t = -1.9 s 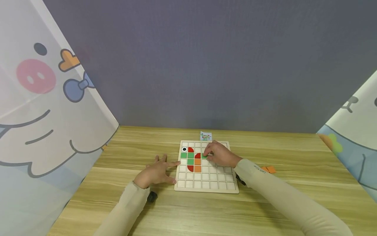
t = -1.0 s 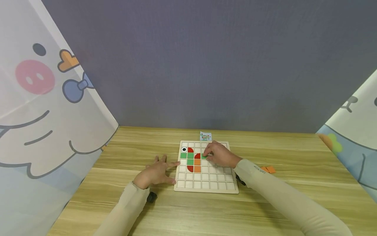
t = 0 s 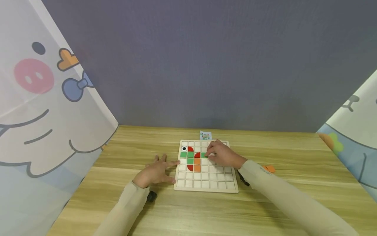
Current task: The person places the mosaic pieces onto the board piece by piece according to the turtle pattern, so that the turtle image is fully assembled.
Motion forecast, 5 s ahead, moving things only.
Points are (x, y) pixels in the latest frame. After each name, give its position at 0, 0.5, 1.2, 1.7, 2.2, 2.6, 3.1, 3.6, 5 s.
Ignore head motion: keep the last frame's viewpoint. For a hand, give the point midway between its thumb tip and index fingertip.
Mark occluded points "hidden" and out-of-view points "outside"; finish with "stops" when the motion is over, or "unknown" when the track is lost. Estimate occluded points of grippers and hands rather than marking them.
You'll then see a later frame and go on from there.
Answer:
orange square tile: hidden (240, 165) (240, 165) (240, 165) (240, 164) (241, 163) (231, 161) (213, 161) (204, 162)
right hand: (208, 160) (245, 167) (249, 173) (247, 172) (241, 169) (244, 168) (232, 167) (214, 167) (207, 167)

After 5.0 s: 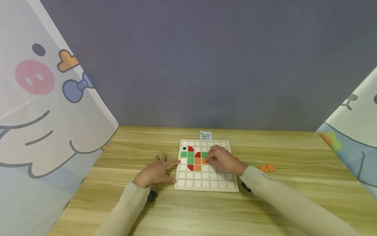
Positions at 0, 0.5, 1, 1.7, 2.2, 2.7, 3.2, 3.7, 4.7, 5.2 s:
green square tile: (255, 175) (255, 175) (255, 175) (255, 175) (255, 175) (255, 175) (255, 175) (256, 173) (253, 161) (233, 160)
right hand: (207, 166) (231, 162) (252, 172) (251, 171) (254, 175) (255, 177) (257, 179) (259, 178) (256, 165) (235, 166)

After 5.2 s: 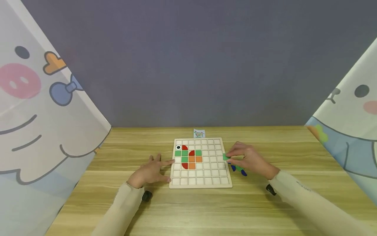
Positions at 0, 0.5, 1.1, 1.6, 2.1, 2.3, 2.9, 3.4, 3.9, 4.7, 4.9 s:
green square tile: (226, 157) (207, 165) (198, 166) stops
right hand: (228, 163) (206, 170) (197, 171) (198, 173) (203, 169) (213, 162) (236, 158) (238, 162) (250, 168) (264, 168) (266, 168)

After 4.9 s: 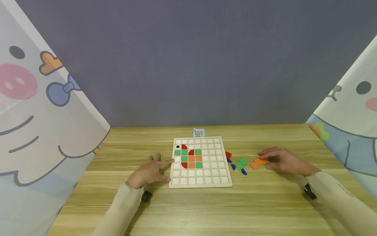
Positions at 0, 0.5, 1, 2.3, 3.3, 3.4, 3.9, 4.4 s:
orange square tile: (264, 161) (264, 160) (265, 161) (263, 151) (221, 149) (217, 150) (206, 152) (205, 153)
right hand: (266, 166) (266, 166) (267, 164) (265, 156) (220, 154) (216, 154) (204, 156) (204, 156)

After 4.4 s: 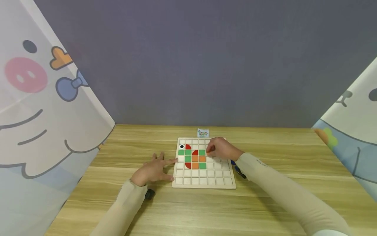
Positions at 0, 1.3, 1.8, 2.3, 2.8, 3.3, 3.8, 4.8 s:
green square tile: (247, 164) (247, 164) (247, 164) (247, 164) (247, 164) (248, 163) (229, 159) (209, 160)
right hand: (207, 157) (227, 151) (248, 159) (254, 168) (250, 168) (249, 167) (229, 163) (210, 165)

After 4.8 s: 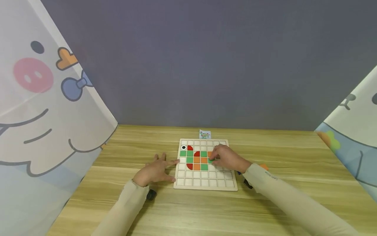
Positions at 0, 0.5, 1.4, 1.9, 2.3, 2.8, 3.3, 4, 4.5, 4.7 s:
orange square tile: hidden hidden (265, 167) (265, 167) (265, 167) (266, 167) (268, 167) (246, 157) (223, 163) (219, 164)
right hand: (211, 166) (216, 163) (266, 174) (266, 171) (266, 171) (267, 171) (269, 172) (247, 162) (225, 168) (219, 171)

